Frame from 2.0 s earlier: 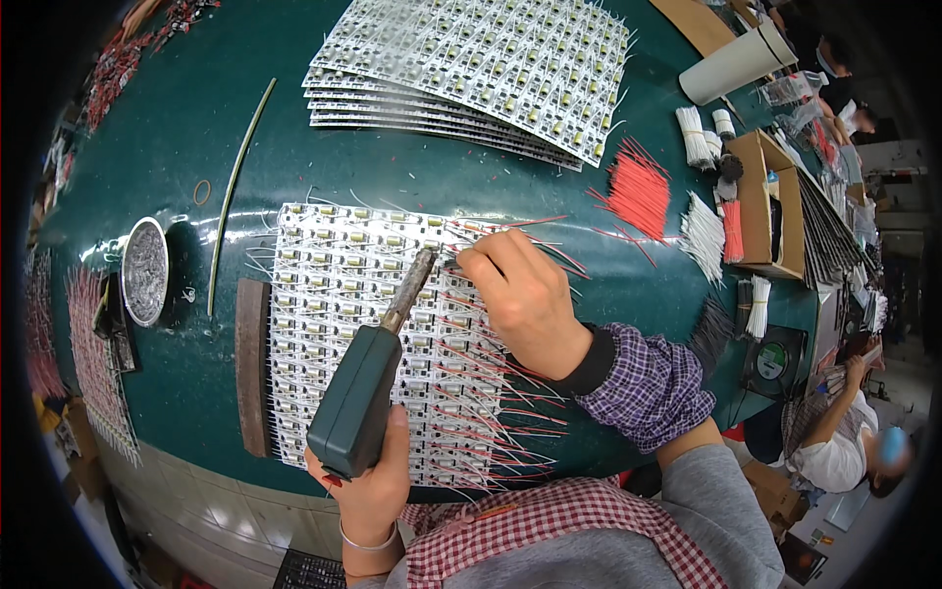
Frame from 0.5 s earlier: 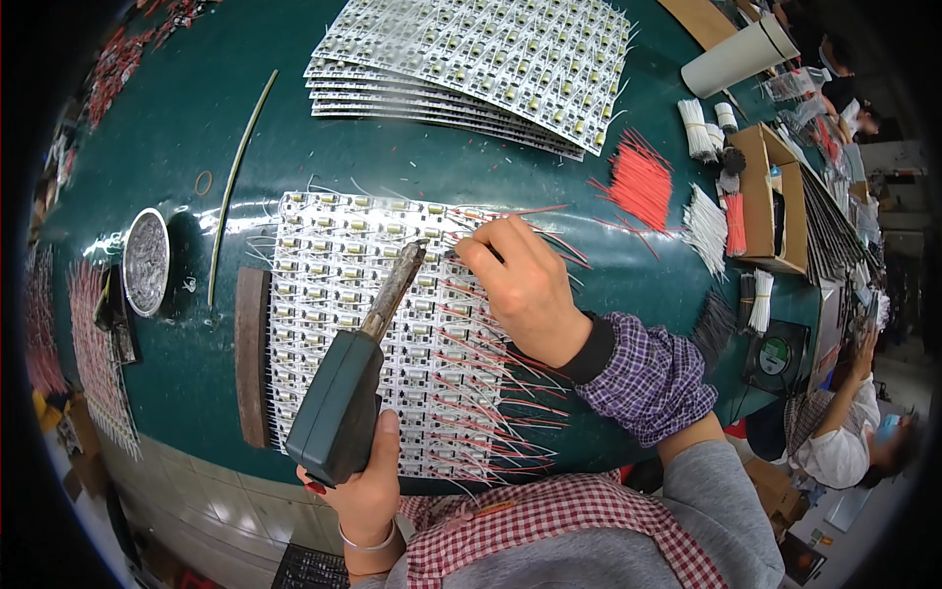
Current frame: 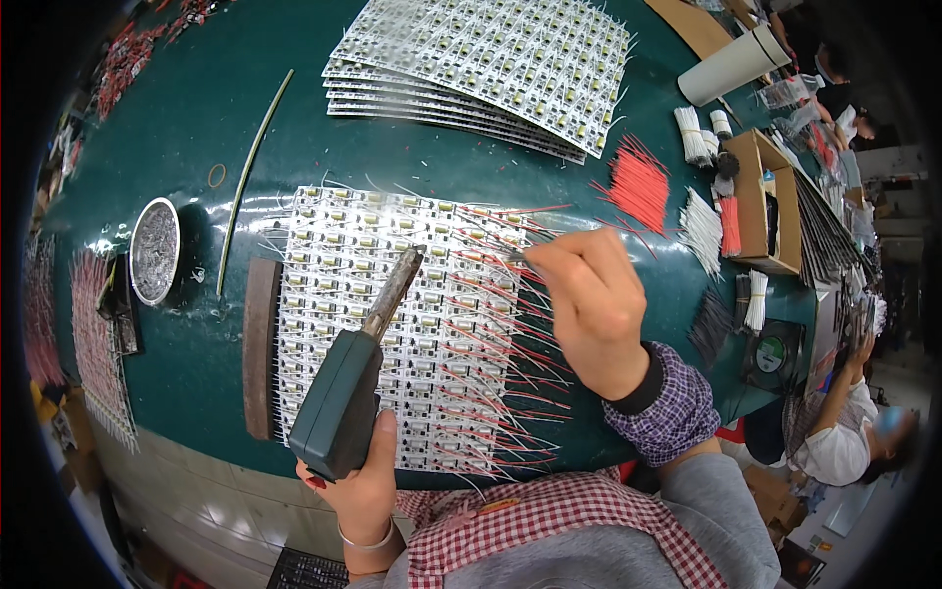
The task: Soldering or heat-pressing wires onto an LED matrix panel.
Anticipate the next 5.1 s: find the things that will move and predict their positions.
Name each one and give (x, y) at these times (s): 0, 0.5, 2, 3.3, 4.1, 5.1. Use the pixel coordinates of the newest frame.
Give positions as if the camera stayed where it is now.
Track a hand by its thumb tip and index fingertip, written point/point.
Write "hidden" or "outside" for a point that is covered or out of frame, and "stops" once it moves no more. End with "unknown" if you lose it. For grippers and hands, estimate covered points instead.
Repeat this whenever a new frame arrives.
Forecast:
dark green soldering gun: (344, 383) (359, 384) (371, 388) (370, 404) (378, 397) (378, 394)
bunch of thin black wires: (518, 256) (448, 265) (454, 266) (453, 287) stops
left hand: (382, 417)/(346, 391) (398, 417)/(366, 398) (402, 415)/(376, 398) (406, 433)/(372, 418) (410, 433)/(364, 408) (406, 425)/(376, 409)
right hand: (552, 274)/(538, 255) (482, 287)/(468, 267) (481, 291)/(468, 267) (481, 313)/(466, 290) stops

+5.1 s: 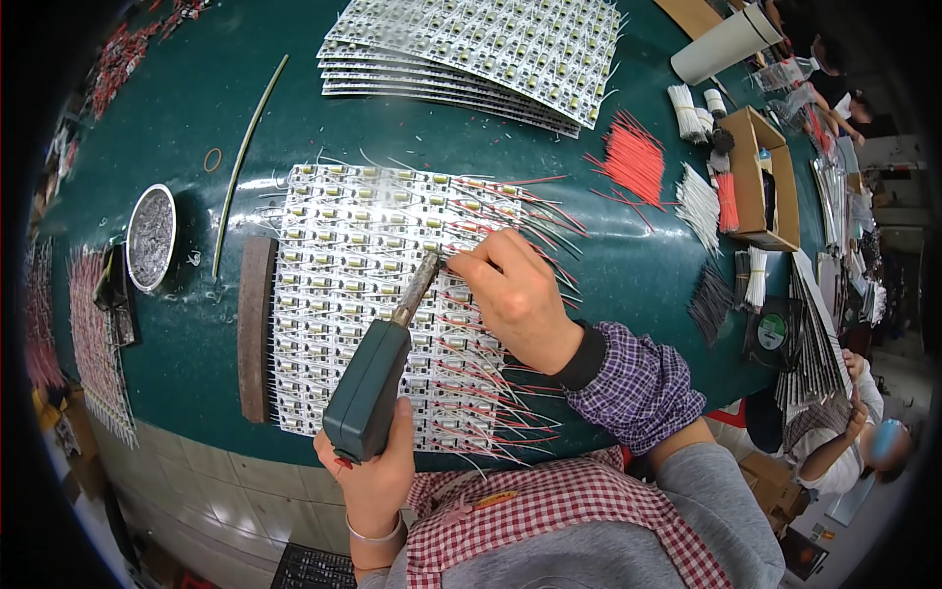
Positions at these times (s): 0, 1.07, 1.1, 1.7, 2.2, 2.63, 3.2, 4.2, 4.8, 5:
dark green soldering gun: (374, 371) (241, 397) (244, 402) (326, 407) (361, 390) (376, 390) (357, 401) (366, 413) stops
bunch of thin black wires: (445, 262) (461, 268) (470, 271) (450, 282) (444, 283) (446, 284) (442, 282) (443, 306) stops
left hand: (404, 403)/(373, 387) (286, 412)/(244, 390) (300, 416)/(251, 390) (375, 437)/(332, 403) (404, 426)/(364, 406) (407, 419)/(387, 409) (397, 428)/(373, 419) (403, 440)/(365, 424) (406, 437)/(387, 430) (407, 444)/(387, 436)
right hand: (477, 280)/(461, 263) (497, 282)/(481, 269) (505, 284)/(489, 271) (479, 302)/(463, 286) (474, 302)/(460, 285) (475, 303)/(461, 285) (474, 302)/(461, 286) (473, 323)/(457, 311) stops

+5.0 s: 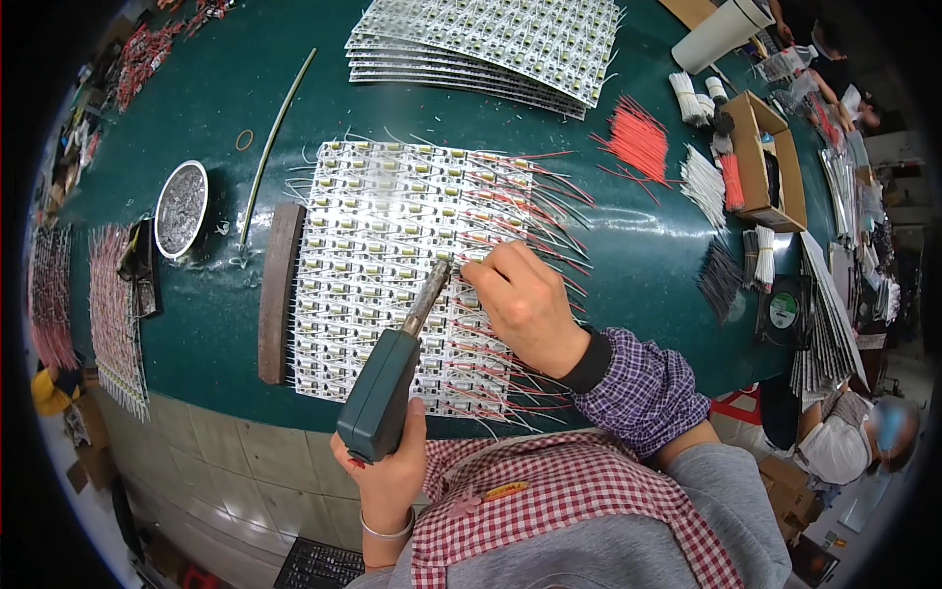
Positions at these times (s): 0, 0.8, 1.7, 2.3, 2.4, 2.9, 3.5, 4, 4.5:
dark green soldering gun: (384, 377) (393, 373) (395, 376) (378, 381) (330, 382) (217, 381) (342, 395) (392, 400) (403, 399)
bunch of thin black wires: (458, 269) (458, 268) (457, 269) (455, 270) (462, 268) (459, 270) (473, 305) (459, 290) (458, 289)
left hand: (421, 409)/(401, 401) (420, 397)/(402, 393) (421, 401)/(401, 392) (408, 402)/(383, 395) (360, 398)/(324, 393) (265, 384)/(239, 370) (388, 417)/(350, 389) (429, 426)/(399, 412) (430, 419)/(413, 414)
right hand: (485, 287)/(472, 273) (484, 289)/(474, 276) (480, 288)/(475, 279) (476, 290)/(469, 277) (482, 287)/(475, 273) (486, 288)/(474, 272) (507, 320)/(489, 306) (487, 305)/(472, 293) (485, 306)/(472, 293)

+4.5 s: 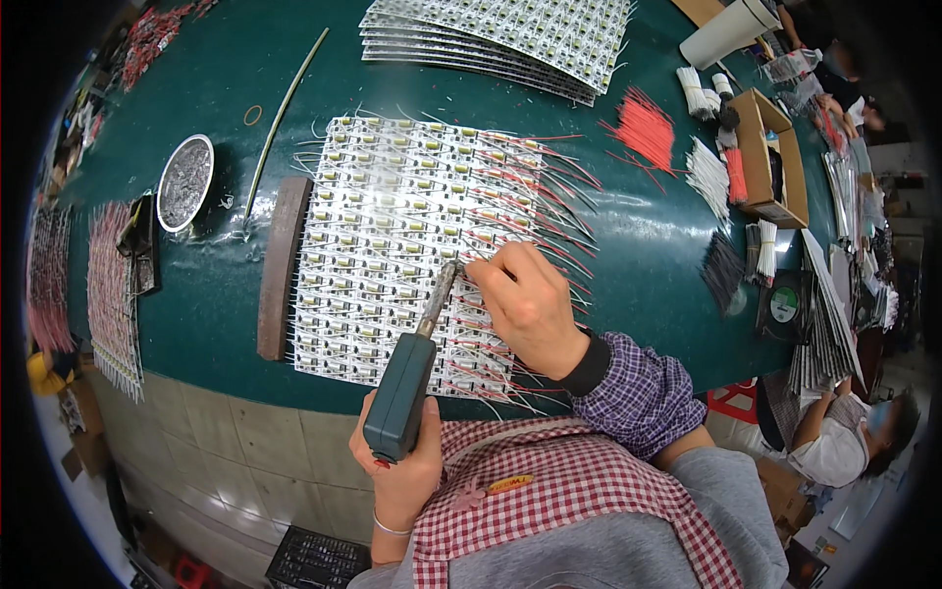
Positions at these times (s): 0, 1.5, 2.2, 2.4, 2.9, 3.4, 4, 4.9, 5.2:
dark green soldering gun: (405, 378) (393, 402) (383, 413) (383, 414) (386, 424) (397, 420) (379, 428) (394, 435) (392, 435)
bunch of thin black wires: (464, 267) (461, 286) (460, 286) (461, 286) (455, 310) (457, 307) (455, 308) (456, 325) (455, 323)
left hand: (431, 400)/(414, 394) (427, 423)/(408, 416) (416, 428)/(405, 423) (416, 431)/(403, 422) (420, 438)/(402, 431) (428, 438)/(413, 436) (412, 450)/(385, 428) (423, 454)/(406, 448) (425, 452)/(412, 448)
right hand: (490, 285)/(477, 270) (482, 298)/(472, 290) (485, 308)/(474, 294) (484, 308)/(474, 294) (478, 327)/(470, 314) (479, 326)/(471, 316) (477, 316)/(469, 313) (475, 333)/(467, 328) (475, 338)/(473, 332)

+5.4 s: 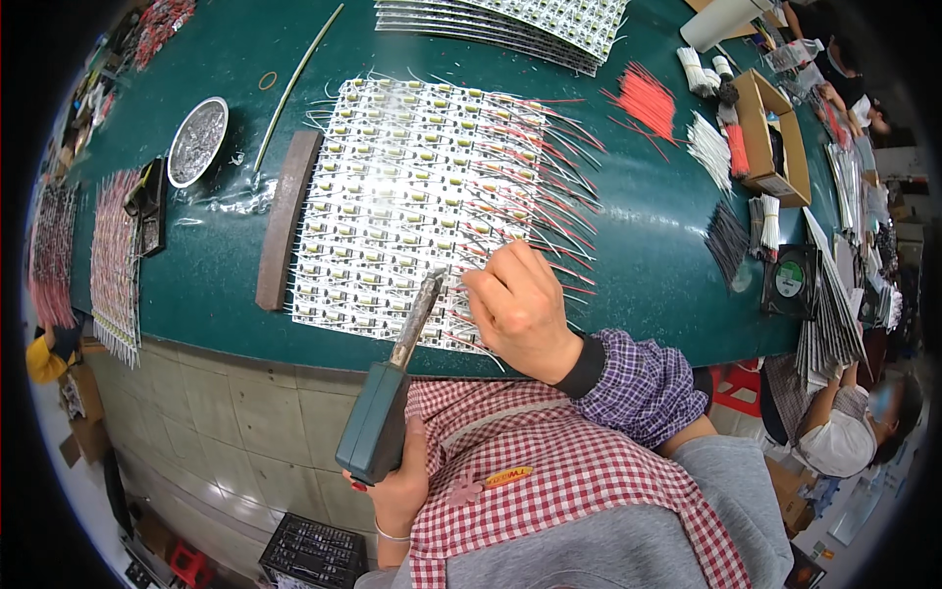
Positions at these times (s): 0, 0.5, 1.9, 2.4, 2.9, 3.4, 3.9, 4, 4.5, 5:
dark green soldering gun: (378, 403) (368, 402) (384, 418) (395, 411) (378, 426) (351, 409) (354, 418) (359, 421) (372, 431) (385, 436)
few short black wires: hidden hidden hidden hidden hidden hidden (718, 230) (719, 235) (721, 228) (455, 324)
left hand: (414, 420)/(400, 414) (406, 419)/(386, 407) (419, 435)/(403, 425) (429, 432)/(406, 422) (406, 440)/(383, 420) (382, 418)/(358, 399) (392, 428)/(368, 405) (399, 434)/(376, 413) (408, 442)/(385, 428) (419, 451)/(399, 439)
right hand: (477, 287)/(471, 281) (492, 287)/(499, 272) (471, 304)/(478, 302) (470, 306)/(478, 302) (466, 304)/(475, 302) (681, 234)/(688, 233) (721, 235)/(724, 237) (724, 238)/(728, 239) (727, 233)/(728, 228) (471, 329)/(469, 325)

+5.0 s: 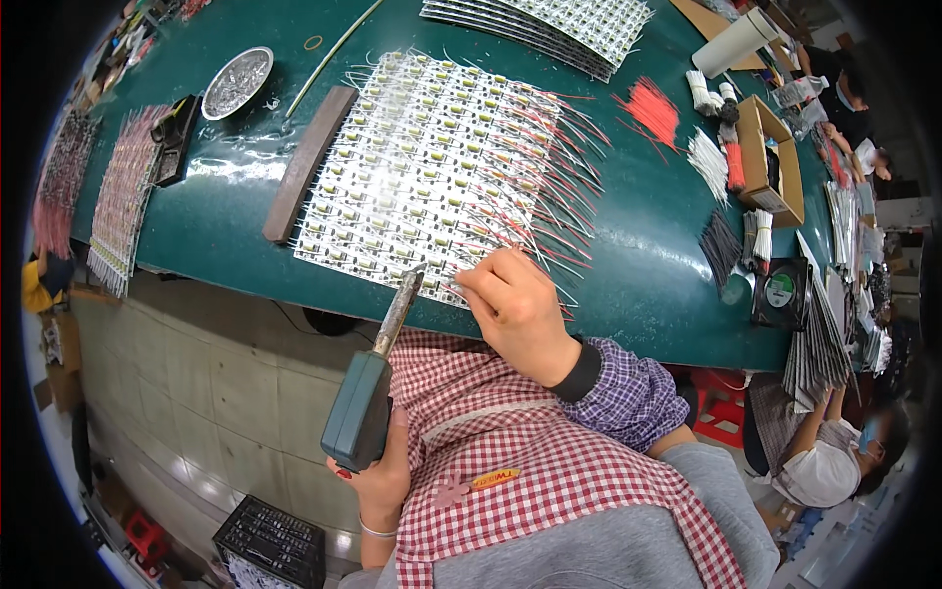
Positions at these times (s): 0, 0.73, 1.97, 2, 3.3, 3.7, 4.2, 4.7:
dark green soldering gun: (364, 393) (378, 385) (377, 381) (378, 381) (372, 403) (373, 400) (293, 389) (231, 188)
few short black wires: (453, 280) (448, 278) (449, 277) (449, 277) (443, 297) (444, 297) (448, 298) hidden
left hand: (397, 414)/(378, 399) (409, 411)/(386, 399) (405, 407)/(388, 398) (405, 407)/(388, 399) (401, 424)/(387, 418) (402, 421)/(389, 415) (339, 406)/(308, 379) (218, 198)/(242, 211)
right hand: (468, 288)/(467, 282) (469, 298)/(457, 280) (469, 302)/(461, 283) (469, 302)/(461, 283) (463, 312)/(455, 302) (461, 314)/(457, 304) (465, 313)/(460, 308) (563, 306)/(563, 300)

